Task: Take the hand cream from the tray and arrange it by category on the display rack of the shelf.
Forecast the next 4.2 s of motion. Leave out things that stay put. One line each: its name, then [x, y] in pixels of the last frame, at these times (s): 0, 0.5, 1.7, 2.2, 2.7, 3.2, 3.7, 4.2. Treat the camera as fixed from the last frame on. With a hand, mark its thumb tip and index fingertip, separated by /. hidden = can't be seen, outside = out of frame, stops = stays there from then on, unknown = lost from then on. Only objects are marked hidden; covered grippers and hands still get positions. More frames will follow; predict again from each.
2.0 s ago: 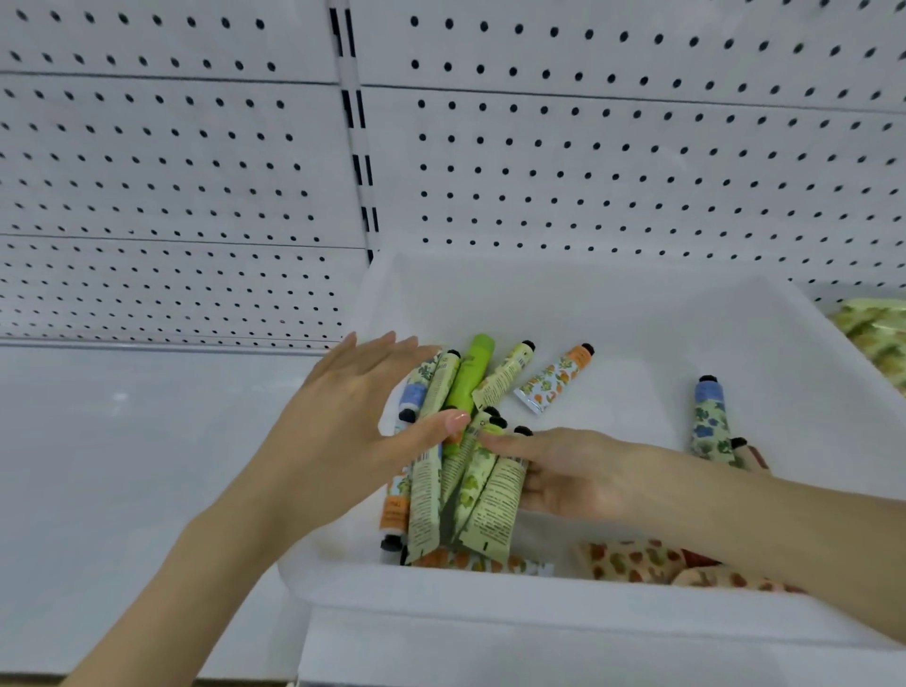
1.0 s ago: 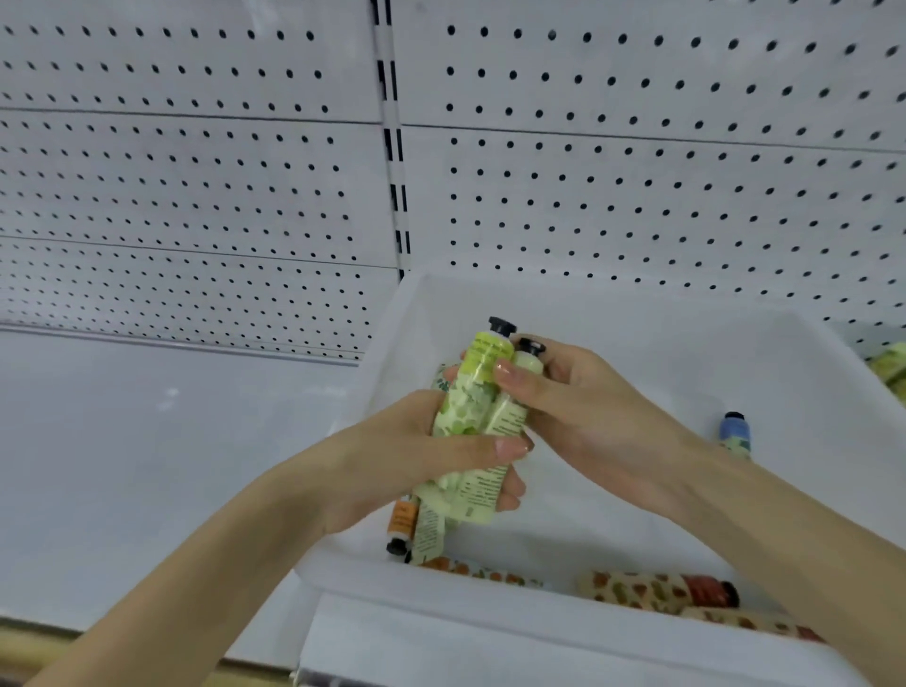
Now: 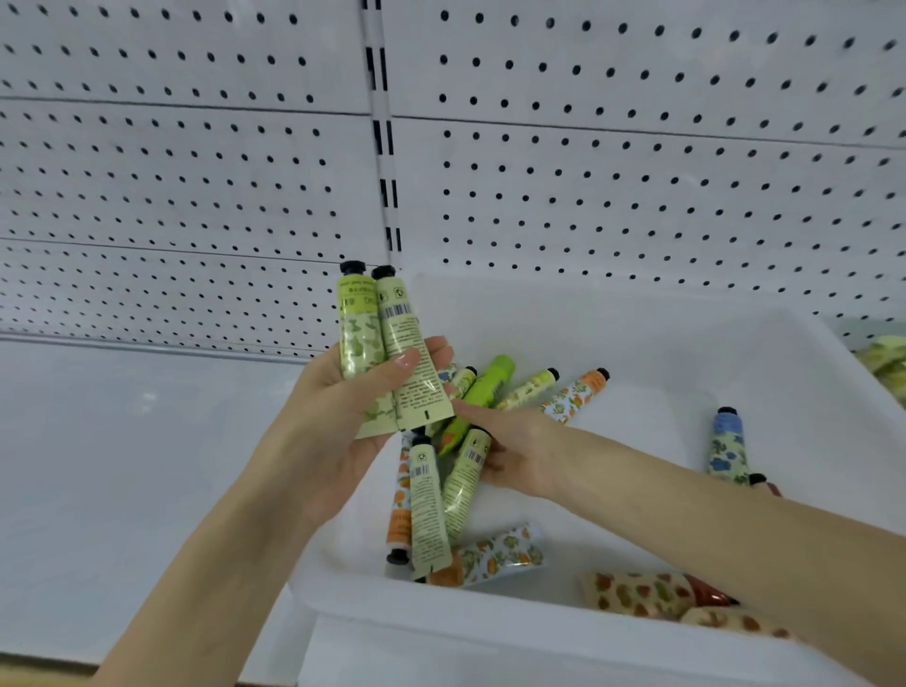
small green-patterned hand cream tube: [362, 344] [360, 346] hidden hidden [382, 340] [392, 340] [604, 292] outside
small green-patterned hand cream tube: [408, 348] [404, 349] hidden hidden [444, 372] [448, 375] [680, 356] outside
large lime-green hand cream tube: [477, 401] [476, 412] hidden hidden [423, 452] [415, 458] [820, 511] hidden
light blue hand cream tube with orange print: [575, 397] [575, 397] [575, 397] [575, 397] [569, 406] [595, 439] [772, 375] outside
pale yellow-green hand cream tube: [464, 482] [467, 491] [540, 584] [540, 584] [540, 584] [540, 584] hidden hidden
right hand: [446, 406]/[452, 419] [457, 421]/[450, 433] unknown

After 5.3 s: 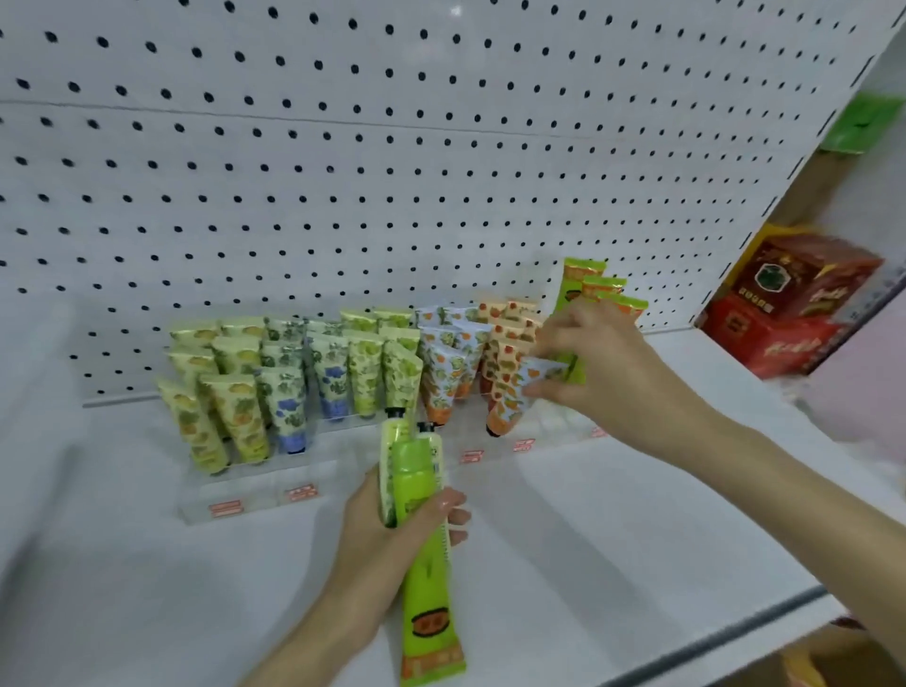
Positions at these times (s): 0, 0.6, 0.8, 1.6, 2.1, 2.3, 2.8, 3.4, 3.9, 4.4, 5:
small green-patterned hand cream tube: [391, 460] [402, 458] [402, 463] [403, 466] [381, 459] [376, 459] [402, 478] [420, 480] stops
small green-patterned hand cream tube: [437, 475] [448, 470] [450, 471] [450, 476] [439, 498] [437, 495] [437, 491] [451, 499] stops
large lime-green hand cream tube: [425, 562] [434, 556] [435, 560] [435, 556] [424, 533] [421, 529] [571, 472] [652, 357] [628, 355] [621, 366] [623, 369]
light blue hand cream tube with orange print: [518, 394] [480, 372] [481, 378] stops
left hand: [454, 491]/[438, 465] [463, 493]/[452, 465] [466, 496]/[451, 467] [464, 502]/[459, 470] [435, 477]/[439, 459] [435, 471]/[434, 456] [433, 465]/[450, 455] [469, 501]/[463, 470] stops
right hand: [519, 385]/[523, 355] [472, 360]/[482, 326] [469, 365]/[482, 334] [495, 403]/[489, 370] [414, 604]/[445, 596] [405, 620]/[443, 597] [625, 496]/[606, 479] [668, 330]/[670, 321] [635, 325]/[639, 313] [621, 343]/[630, 334] [635, 336]/[669, 317]

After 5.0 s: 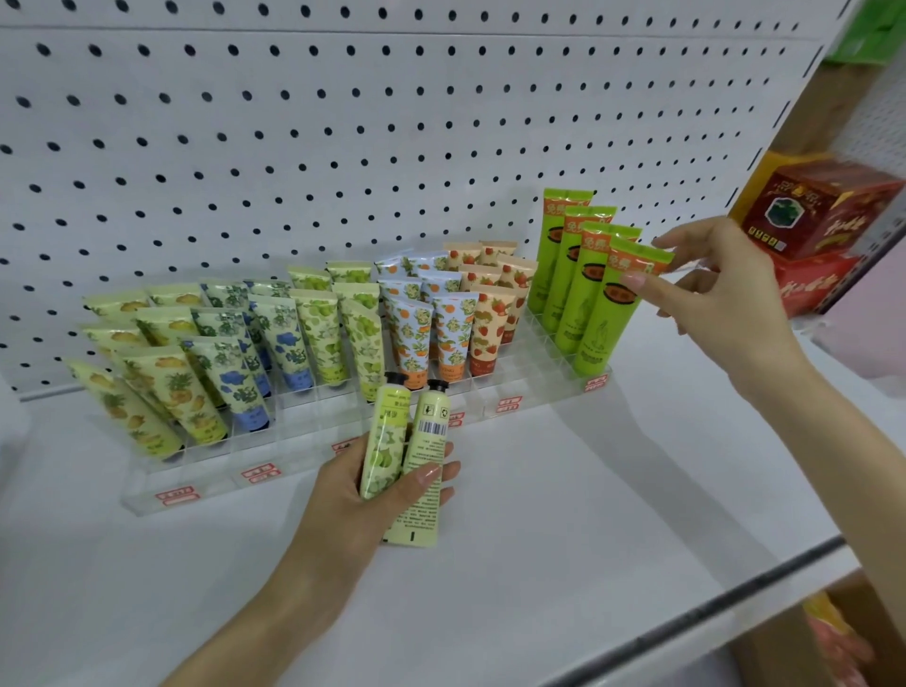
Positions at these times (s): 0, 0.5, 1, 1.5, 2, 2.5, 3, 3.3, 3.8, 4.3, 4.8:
small green-patterned hand cream tube: [384, 446] [380, 458] [291, 477] [277, 472] [257, 470] [278, 478] [239, 475] [230, 476] [248, 481] [263, 481] [258, 470]
small green-patterned hand cream tube: [423, 465] [429, 476] [374, 466] [417, 469] [409, 459] [390, 425] [320, 392] [309, 349] [326, 362] [319, 359] [318, 362]
left hand: [436, 473]/[437, 429] [440, 489]/[439, 439] [335, 480]/[354, 455] [285, 451]/[331, 438] [269, 441]/[300, 424] [316, 470]/[324, 432] [277, 455]/[280, 413] [238, 434]/[262, 413] [244, 434]/[286, 420] [257, 430]/[299, 422] [251, 438]/[295, 421]
right hand: [625, 269]/[664, 241] [523, 360]/[534, 343] [384, 427]/[371, 433] [368, 482]/[354, 467] [370, 459]/[366, 444] [379, 438]/[389, 405] [326, 367]/[352, 363] [305, 319]/[329, 304] [309, 327]/[331, 309] [298, 328]/[319, 306] [296, 324]/[317, 310]

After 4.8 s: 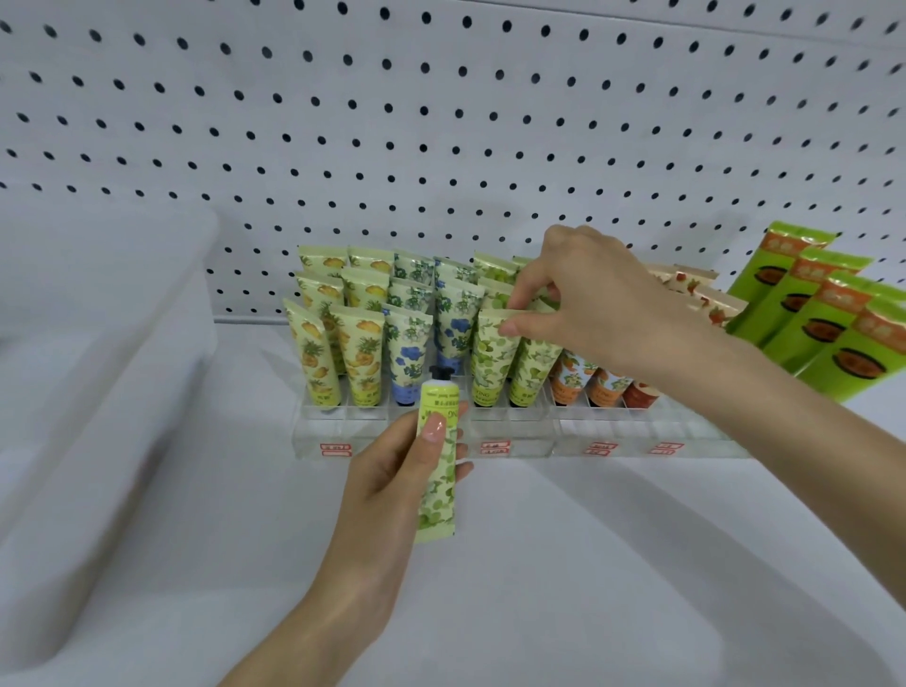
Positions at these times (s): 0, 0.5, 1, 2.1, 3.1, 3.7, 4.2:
small green-patterned hand cream tube: [437, 456] [448, 458] [446, 440] [590, 368] [545, 392] stops
left hand: [439, 423]/[472, 414] [455, 433]/[480, 409] [441, 430]/[445, 389] [500, 472]/[483, 426] [497, 482]/[468, 439] [500, 484]/[476, 430] outside/[412, 583]
right hand: [488, 316]/[504, 305] [488, 316]/[510, 309] [503, 393]/[508, 379] [604, 359]/[605, 340] [542, 397]/[571, 399] [578, 426]/[594, 371] outside/[614, 524]

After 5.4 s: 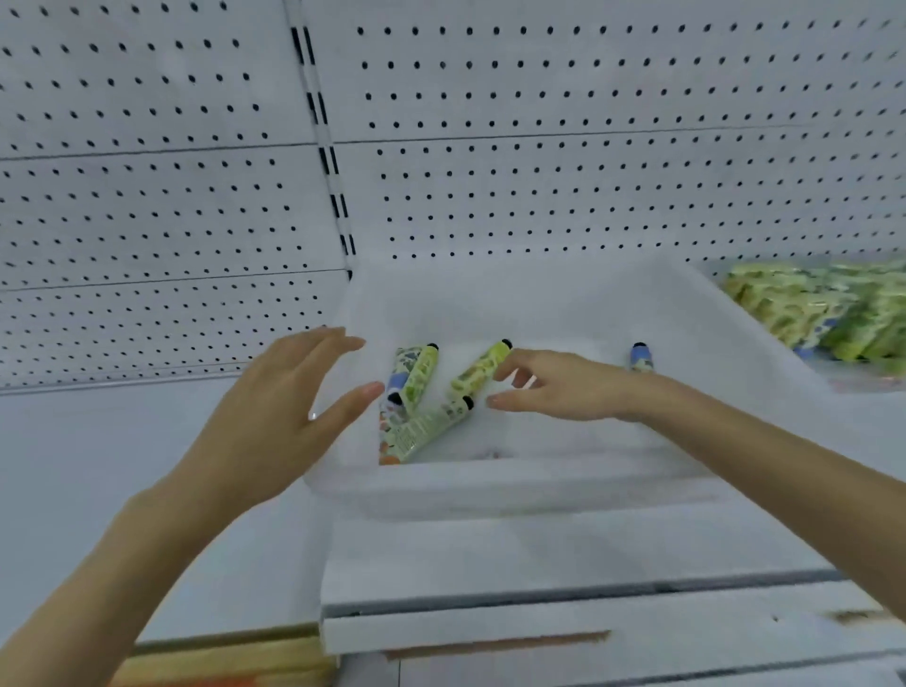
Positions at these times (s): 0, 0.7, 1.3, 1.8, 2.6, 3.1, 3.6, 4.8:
pale green hand cream tube with blue band: [429, 426] [421, 416] [388, 337] [403, 315] [378, 307] [379, 312] [380, 315] [402, 290]
light blue hand cream tube with orange print: hidden [454, 460] [454, 460] [454, 460] [459, 471] [464, 474] [467, 467] [415, 324]
left hand: [376, 388]/[367, 341] [357, 371]/[378, 343] [383, 350]/[393, 342] [434, 358]/[423, 349] [384, 335]/[391, 330] [388, 338]/[391, 329] [386, 340]/[390, 328] [444, 312]/[449, 338]
right hand: [485, 396]/[492, 375] [437, 427]/[437, 413] [418, 363]/[421, 359] [435, 315]/[427, 306] [430, 477]/[437, 479] [418, 482]/[435, 490] [419, 482]/[428, 491] [439, 296]/[411, 279]

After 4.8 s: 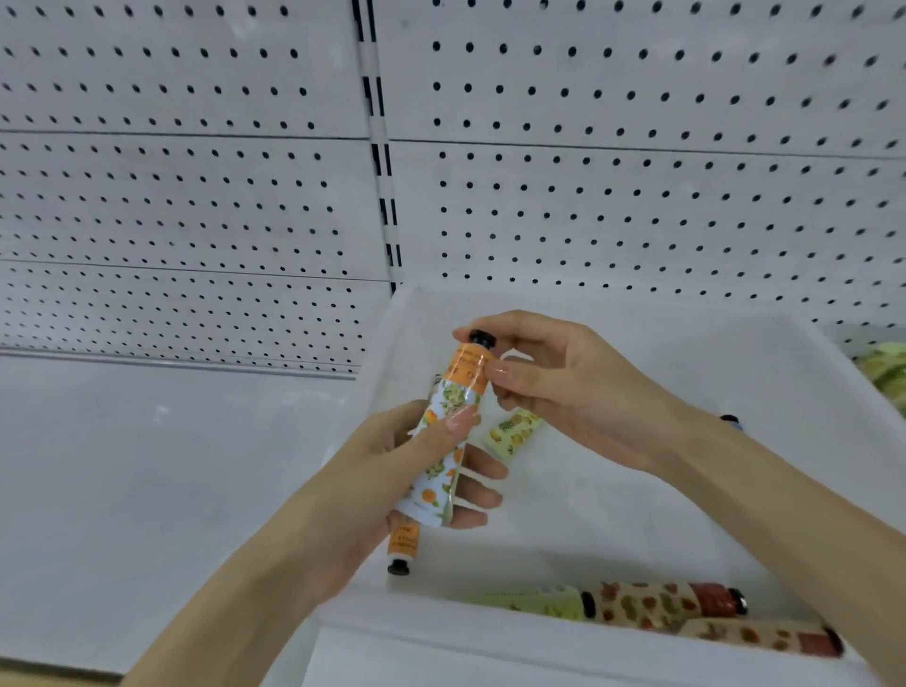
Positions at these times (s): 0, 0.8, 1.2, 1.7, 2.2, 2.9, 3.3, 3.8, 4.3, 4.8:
pale green hand cream tube with blue band: [435, 397] [419, 377] [410, 387] [410, 385] hidden hidden hidden hidden hidden hidden
light blue hand cream tube with orange print: [447, 429] [424, 426] [422, 430] [424, 427] [384, 413] [300, 386] [302, 385] [321, 388] [321, 386] [320, 398]
yellow-green pineapple hand cream tube: [515, 429] [526, 437] [538, 382] [490, 404] [426, 396] [342, 358] [347, 360] [365, 364] [378, 369] [371, 325]
blueberry hand cream tube with blue band: hidden hidden hidden hidden hidden [434, 410] [462, 430] [499, 459] [489, 370] [398, 398]
small green-patterned hand cream tube: [452, 409] [452, 409] [452, 409] [452, 409] [452, 409] [447, 422] [478, 456] [499, 517] stops
left hand: [490, 405]/[493, 420] [441, 398]/[457, 433] [440, 395]/[462, 416] [444, 396]/[460, 418] [440, 404]/[442, 390] [364, 364]/[352, 356] [370, 363]/[356, 349] [388, 367]/[373, 350] [397, 372]/[397, 345] [409, 381]/[409, 355]
right hand: [487, 374]/[454, 340] [532, 438]/[531, 417] [526, 389]/[533, 380] [502, 400]/[483, 393] [498, 349]/[492, 360] [447, 428]/[429, 391] [468, 454]/[470, 419] [497, 480]/[522, 484] [501, 405]/[464, 390] [392, 441]/[429, 471]

